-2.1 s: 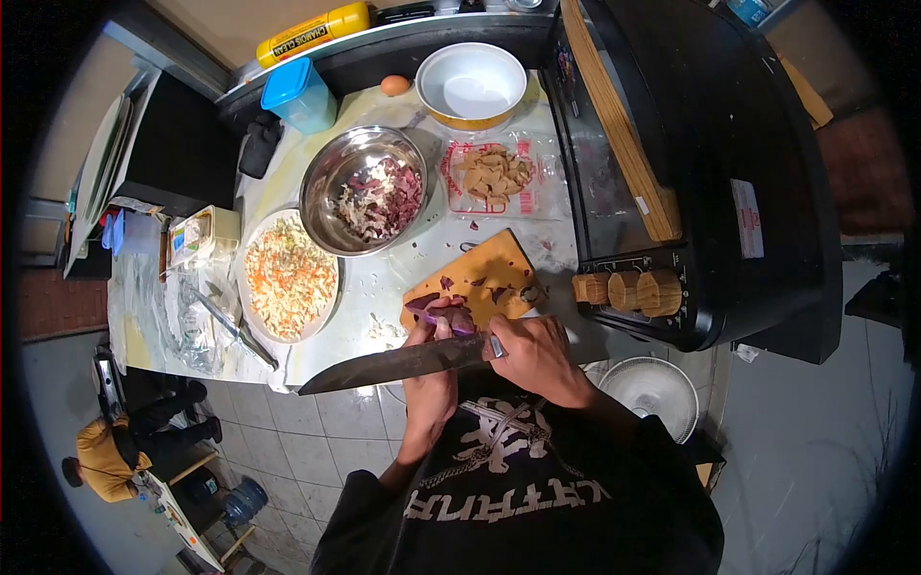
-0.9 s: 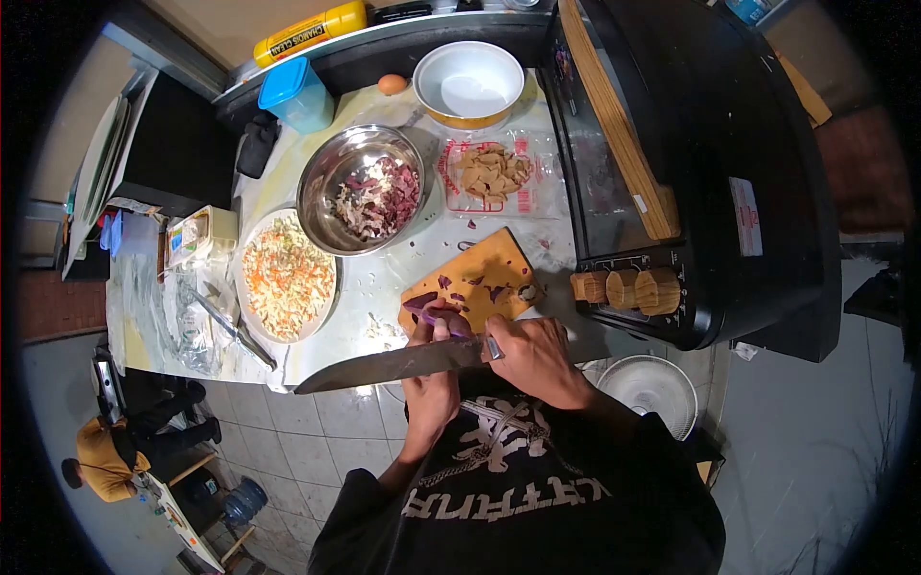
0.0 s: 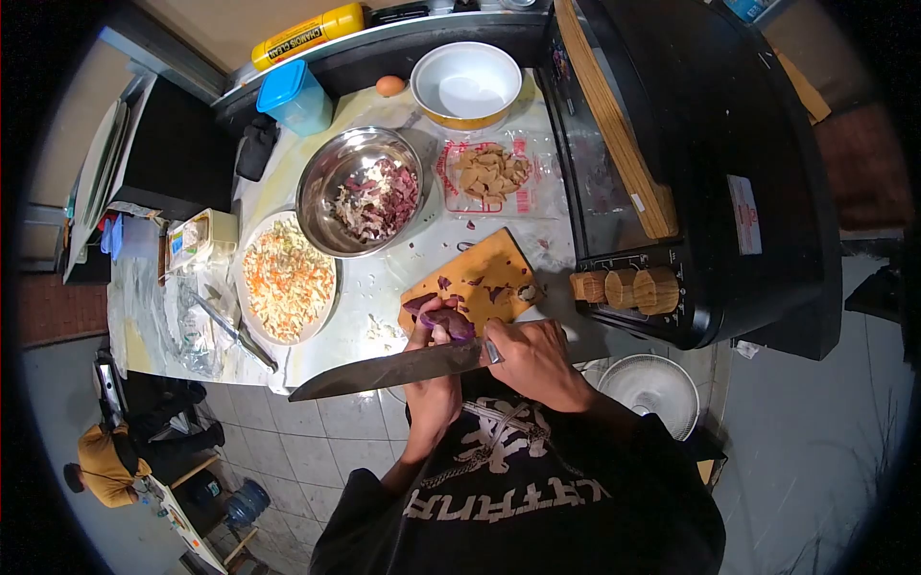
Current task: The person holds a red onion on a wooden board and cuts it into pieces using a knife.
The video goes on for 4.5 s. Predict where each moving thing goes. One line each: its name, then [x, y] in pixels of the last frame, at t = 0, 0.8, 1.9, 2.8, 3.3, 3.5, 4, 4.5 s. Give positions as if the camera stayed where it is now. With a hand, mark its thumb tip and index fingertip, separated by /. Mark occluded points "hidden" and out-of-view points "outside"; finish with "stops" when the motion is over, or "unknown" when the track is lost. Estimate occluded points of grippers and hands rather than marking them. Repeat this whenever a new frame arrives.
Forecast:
left hand: [439, 329]/[440, 298] [436, 329]/[441, 303] [446, 332]/[454, 328] [456, 339]/[467, 323] [426, 329]/[441, 312] [429, 327]/[442, 310] [444, 328]/[449, 314] [447, 330]/[449, 317]

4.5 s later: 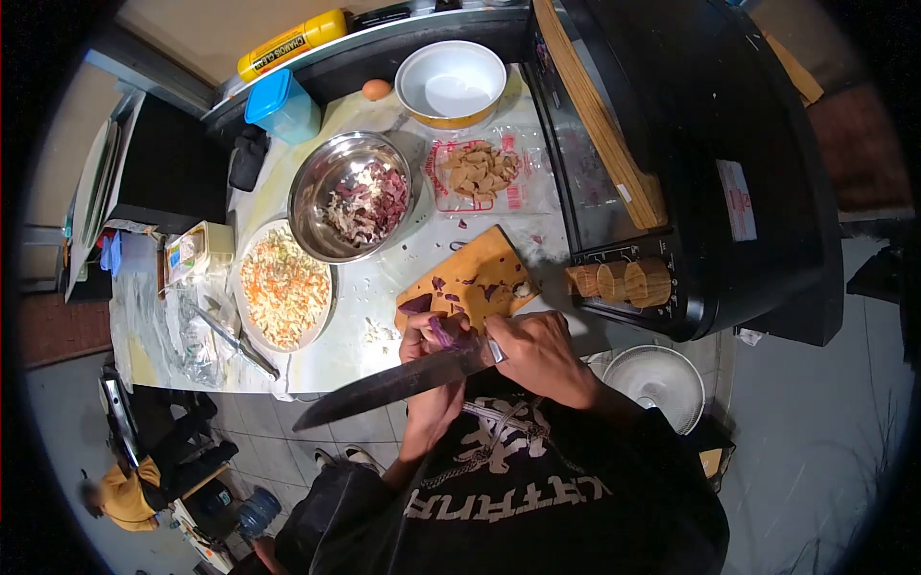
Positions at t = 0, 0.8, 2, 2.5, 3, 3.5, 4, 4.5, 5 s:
large kitchen knife: [420, 374] [419, 371] [418, 351] [412, 355] [413, 358] [412, 361] [413, 362] [411, 362] [406, 352]
red onion: [446, 332] [442, 327] [441, 305] [445, 309] [439, 307] [435, 309] [442, 312] stops
left hand: [438, 331]/[440, 317] [446, 330]/[433, 304] [440, 334]/[422, 286] [428, 324]/[424, 291] [418, 320]/[419, 303] [416, 322]/[416, 308] [421, 325]/[423, 312] [424, 327]/[423, 314] [445, 339]/[430, 321]

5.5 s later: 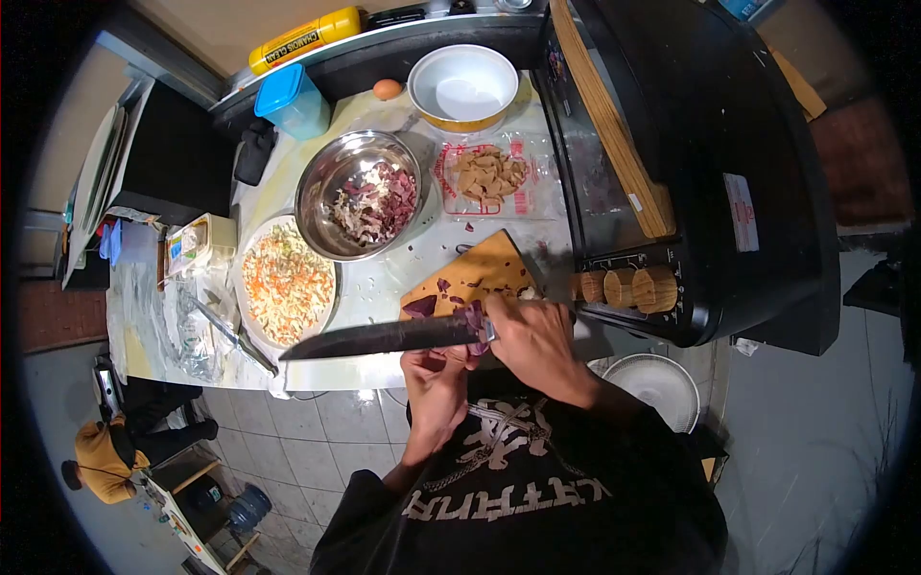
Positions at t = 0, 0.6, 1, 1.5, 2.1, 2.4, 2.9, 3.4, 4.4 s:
large kitchen knife: [412, 335] [415, 356] [411, 323] [442, 293] [444, 279] [474, 276] [469, 243] [471, 243] [413, 373]
red onion: [465, 313] [446, 312] [458, 339] [437, 318] [442, 317] [453, 324] [455, 326] [457, 322] [441, 321]
left hand: [464, 345]/[449, 321] [434, 332]/[421, 312] [447, 336]/[436, 313] [425, 328]/[424, 300] [424, 320]/[431, 300] [433, 321]/[447, 306] [430, 322]/[451, 301] [436, 324]/[447, 291] [421, 324]/[435, 295]
right hand: [495, 332]/[498, 309] [488, 347]/[496, 327] [492, 322]/[495, 299] [477, 321]/[487, 315] [483, 325]/[494, 316] [481, 312]/[489, 311] [476, 315]/[481, 327] [475, 305]/[476, 315] [478, 349]/[491, 340]

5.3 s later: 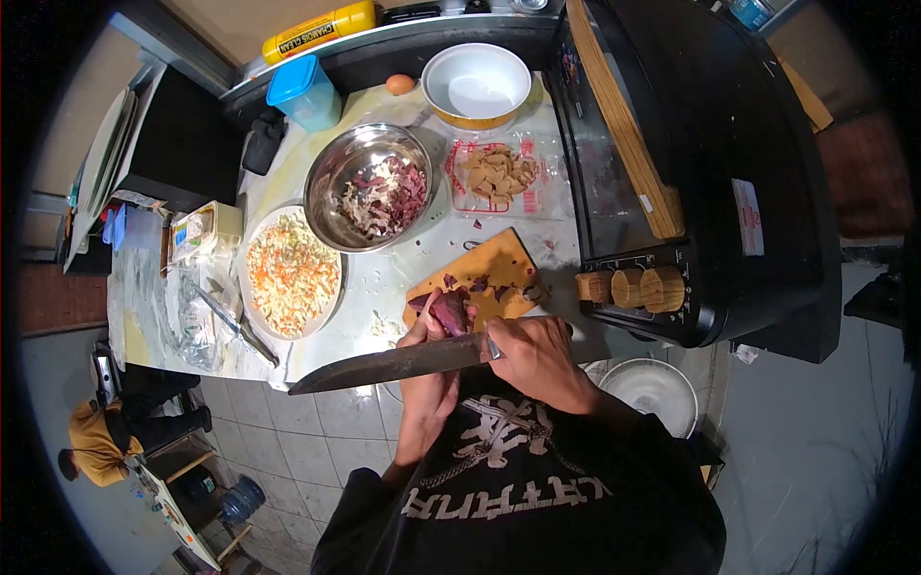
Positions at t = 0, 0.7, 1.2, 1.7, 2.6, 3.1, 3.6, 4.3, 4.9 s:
left hand: [424, 316]/[442, 288] [426, 315]/[449, 301] [428, 315]/[454, 302] [429, 316]/[451, 300] [423, 318]/[444, 299] [415, 320]/[437, 298] [419, 324]/[435, 298] [428, 326]/[433, 302] [444, 328]/[429, 293]

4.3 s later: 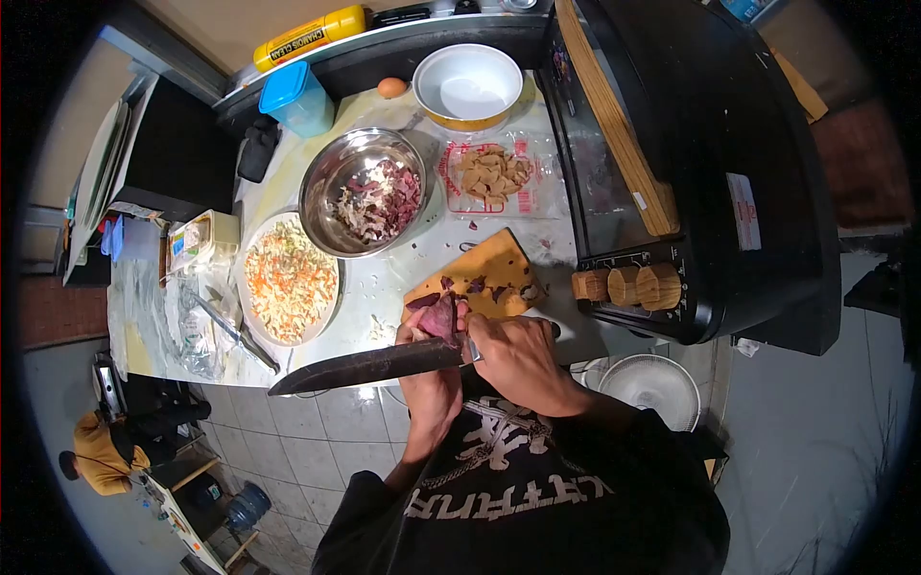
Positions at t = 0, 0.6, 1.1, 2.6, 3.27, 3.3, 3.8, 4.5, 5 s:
left hand: [424, 330]/[429, 306] [440, 332]/[425, 297] [445, 338]/[432, 300] [442, 342]/[431, 306] [457, 347]/[442, 313] [457, 347]/[443, 315] [455, 353]/[452, 334] [458, 354]/[438, 315] [460, 356]/[446, 324]
right hand: [473, 341]/[480, 329] [476, 346]/[485, 333] [480, 351]/[485, 328] [479, 353]/[482, 325] [489, 335]/[492, 322] stops

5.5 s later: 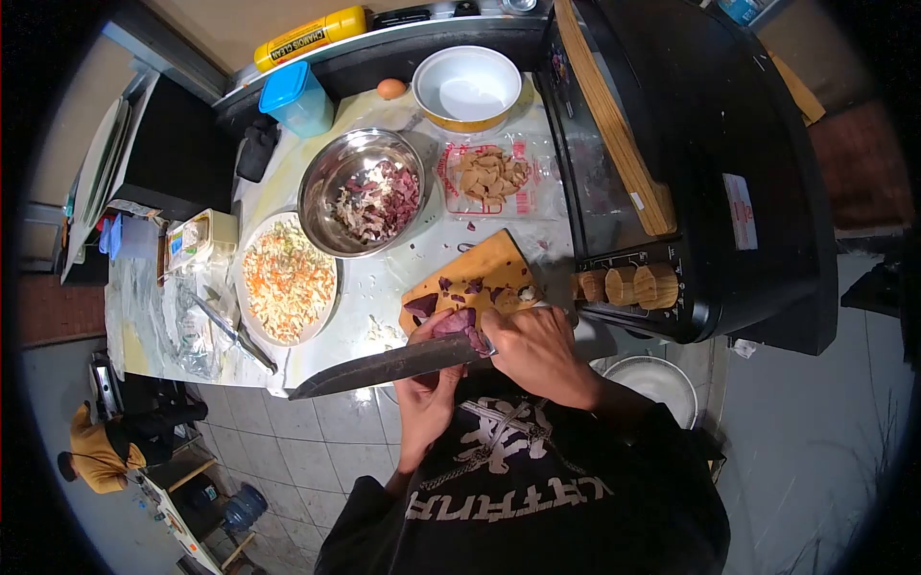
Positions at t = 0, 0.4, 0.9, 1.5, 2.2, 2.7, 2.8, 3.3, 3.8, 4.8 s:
large kitchen knife: [414, 359] [418, 356] [428, 341] [420, 302] [430, 312] [430, 306] [432, 307] [444, 297] [448, 282] [411, 376]
red onion: [453, 323] [454, 326] [454, 354] [436, 331] [434, 334] [432, 332] [431, 331] [439, 330] stops
left hand: [462, 353]/[447, 319] [459, 353]/[447, 323] [454, 353]/[451, 325] [436, 337]/[430, 312] [437, 334]/[435, 315] [435, 332]/[429, 314] [435, 333]/[424, 312] [446, 338]/[437, 315] [433, 336]/[433, 305] [422, 327]/[441, 306]
right hand: [494, 343]/[498, 327] [497, 340]/[500, 322] [510, 331]/[511, 311] [478, 327]/[486, 316] [482, 311]/[488, 323] [478, 310]/[489, 325] [480, 311]/[488, 327] [493, 304]/[500, 316] [477, 325]/[496, 328] [477, 357]/[482, 347]

